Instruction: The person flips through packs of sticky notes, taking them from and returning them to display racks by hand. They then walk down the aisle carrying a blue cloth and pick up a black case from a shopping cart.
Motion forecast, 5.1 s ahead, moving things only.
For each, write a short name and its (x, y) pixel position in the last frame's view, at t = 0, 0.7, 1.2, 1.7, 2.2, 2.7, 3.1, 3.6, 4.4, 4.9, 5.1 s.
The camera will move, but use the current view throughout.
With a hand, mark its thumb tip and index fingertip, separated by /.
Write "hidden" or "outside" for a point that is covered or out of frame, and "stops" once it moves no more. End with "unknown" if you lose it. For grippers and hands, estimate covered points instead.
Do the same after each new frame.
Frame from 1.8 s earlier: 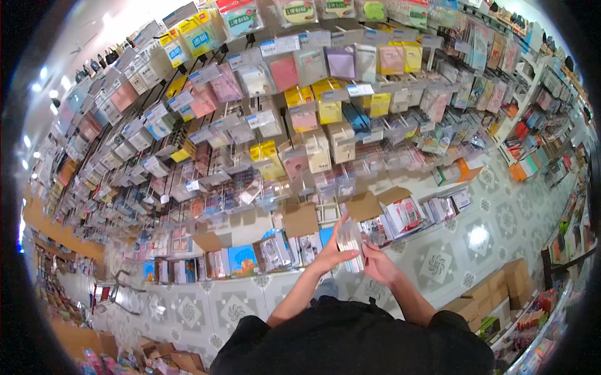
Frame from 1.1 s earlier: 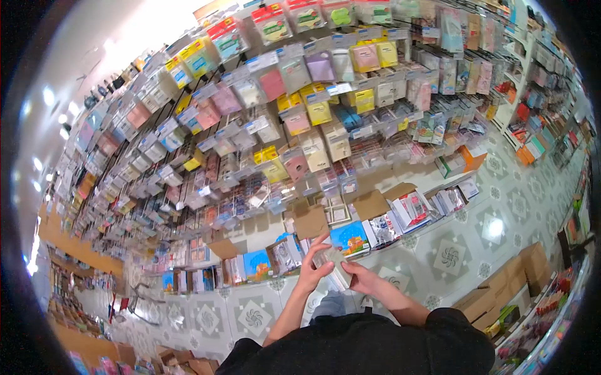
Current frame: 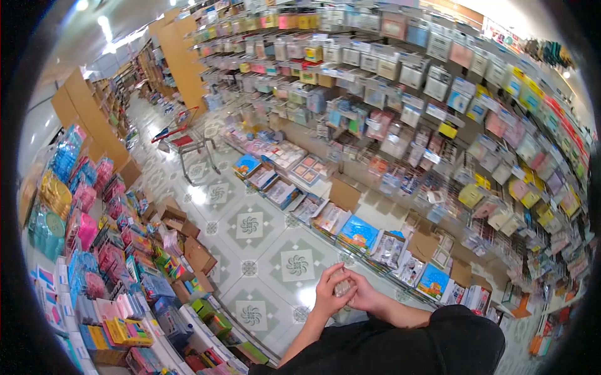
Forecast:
stack of pastel sticky note packs: (343, 287) (239, 186) (199, 170) (180, 139) (180, 113) (183, 103) (176, 102) (168, 104) (168, 113) stops
left hand: (356, 287)/(348, 273) (244, 183)/(236, 172) (189, 160)/(196, 160) (178, 136)/(180, 134) (177, 111)/(180, 112) (173, 101)/(180, 100) (171, 97)/(174, 96) (167, 101)/(170, 99) (164, 111)/(177, 113) (159, 109)/(174, 108) (159, 107)/(174, 108)
right hand: (346, 268)/(336, 271) (247, 182)/(238, 187) (199, 170)/(200, 180) (177, 141)/(182, 141) (176, 117)/(181, 115) (175, 109)/(181, 105) (170, 107)/(177, 104) (163, 107)/(169, 103) (163, 113)/(166, 114) stops

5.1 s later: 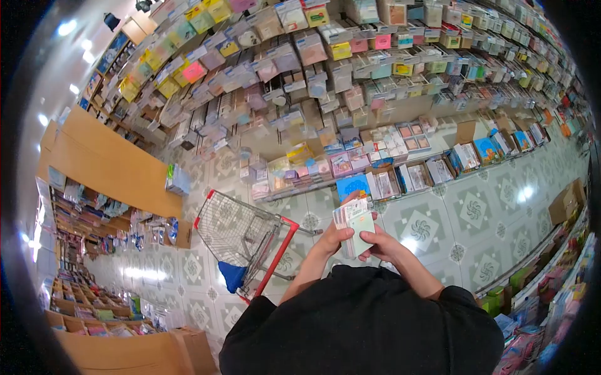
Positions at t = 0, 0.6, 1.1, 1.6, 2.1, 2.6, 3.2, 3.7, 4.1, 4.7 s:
stack of pastel sticky note packs: (356, 228) (343, 234) (337, 236) (334, 244) (343, 250) (349, 249) (350, 210) (355, 222) (366, 225) (392, 224)
left hand: (352, 232)/(357, 195) (336, 248)/(344, 203) (328, 246)/(332, 204) (322, 244)/(330, 220) (330, 231)/(347, 226) (335, 228)/(351, 224) (320, 196)/(327, 185) (342, 218)/(339, 211) (355, 225)/(352, 219) (386, 219)/(384, 210)
right hand: (362, 234)/(352, 232) (351, 234)/(344, 225) (343, 238)/(337, 225) (340, 243)/(335, 234) (350, 245)/(342, 238) (353, 243)/(345, 240) (349, 218)/(347, 212) (348, 237)/(362, 226) (360, 241)/(376, 229) (385, 238)/(400, 229)

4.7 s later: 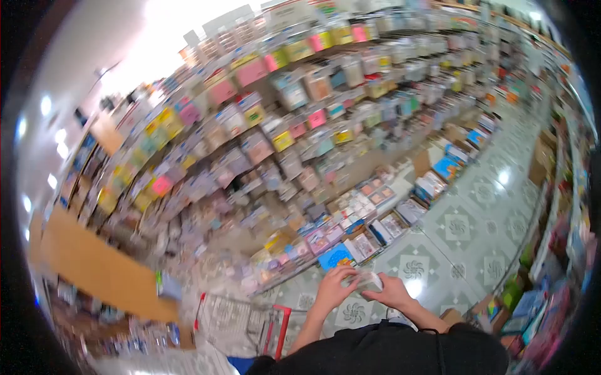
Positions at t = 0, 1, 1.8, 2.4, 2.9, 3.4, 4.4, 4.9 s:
stack of pastel sticky note packs: (366, 282) (321, 307) (308, 321) (316, 319) (328, 312) (368, 284) (392, 232) (380, 247)
left hand: (358, 280)/(354, 274) (311, 310)/(306, 307) (295, 325)/(294, 319) (303, 324)/(301, 319) (316, 315)/(315, 311) (354, 280)/(353, 261) (369, 230)/(374, 224) (368, 251)/(368, 242)
right hand: (364, 296)/(376, 283) (327, 316)/(332, 300) (315, 331)/(319, 312) (321, 328)/(327, 311) (335, 325)/(339, 308) (367, 289)/(365, 284) (414, 228)/(400, 232) (402, 243)/(390, 247)

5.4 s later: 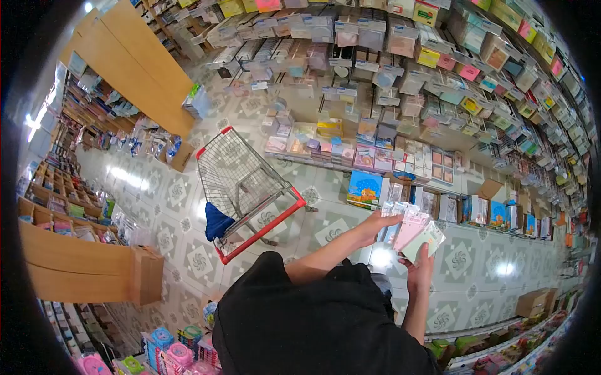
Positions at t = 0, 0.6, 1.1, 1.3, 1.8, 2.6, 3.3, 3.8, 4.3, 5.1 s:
stack of pastel sticky note packs: (409, 231) (461, 255) (506, 287) (512, 280) (546, 262) (560, 269) (563, 267) (570, 255) (570, 247) (562, 251)
left hand: (400, 217)/(405, 212) (469, 258)/(470, 238) (513, 298)/(519, 271) (521, 287)/(523, 267) (551, 263)/(551, 257) (565, 268)/(564, 264) (568, 265)/(566, 262) (573, 254)/(572, 251) (574, 242)/(575, 235) (573, 275)/(574, 272)
right hand: (428, 244)/(418, 239) (465, 261)/(455, 254) (508, 289)/(500, 282) (513, 283)/(506, 274) (545, 267)/(541, 258) (560, 272)/(556, 266) (563, 269)/(560, 264) (571, 256)/(566, 252) (569, 247)/(564, 245) (563, 253)/(561, 253)

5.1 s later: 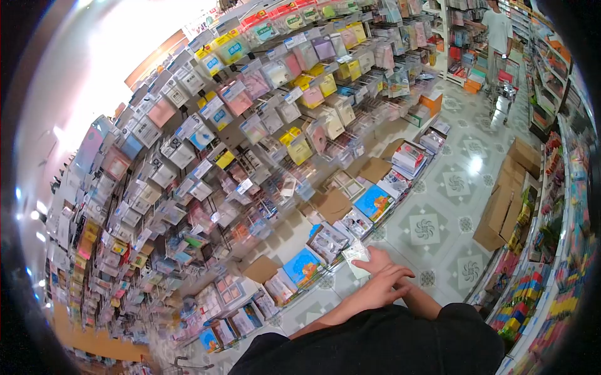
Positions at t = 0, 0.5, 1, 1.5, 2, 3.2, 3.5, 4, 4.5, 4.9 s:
stack of pastel sticky note packs: (357, 258) (356, 258) (356, 258) (370, 217) (384, 213) (377, 135) (367, 123) (370, 101) (362, 97) (373, 109)
left hand: (407, 288)/(411, 274) (411, 288)/(415, 276) (405, 290)/(410, 281) (340, 242)/(340, 237) (367, 229)/(361, 221) (355, 125)/(371, 123) (344, 115)/(357, 113) (369, 103)/(359, 104) (366, 100)/(358, 102) (367, 104)/(363, 103)

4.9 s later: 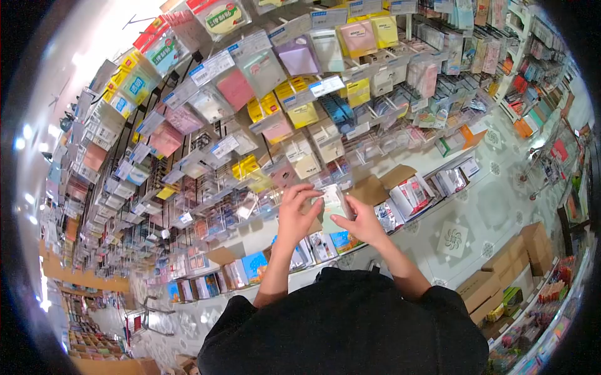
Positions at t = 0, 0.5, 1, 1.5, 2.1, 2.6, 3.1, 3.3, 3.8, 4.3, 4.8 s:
stack of pastel sticky note packs: (332, 208) (360, 216) (370, 199) (352, 233) (338, 304) (313, 358) (299, 365) (299, 368) (295, 368) (290, 370) (287, 370)
left hand: (321, 203)/(317, 196) (353, 210)/(350, 202) (345, 192)/(343, 182) (349, 220)/(342, 206) (328, 302)/(326, 283) (302, 355)/(299, 345) (287, 366)/(281, 355) (288, 368)/(283, 357) (284, 369)/(278, 358) (279, 371)/(273, 360) (276, 371)/(270, 361)
right hand: (334, 218)/(338, 202) (362, 227)/(367, 209) (377, 206)/(372, 192) (357, 240)/(353, 223) (344, 307)/(339, 292) (317, 361)/(315, 347) (304, 369)/(301, 354) (307, 371)/(303, 356) (302, 372)/(299, 358) (296, 373)/(291, 360) (293, 373)/(288, 359)

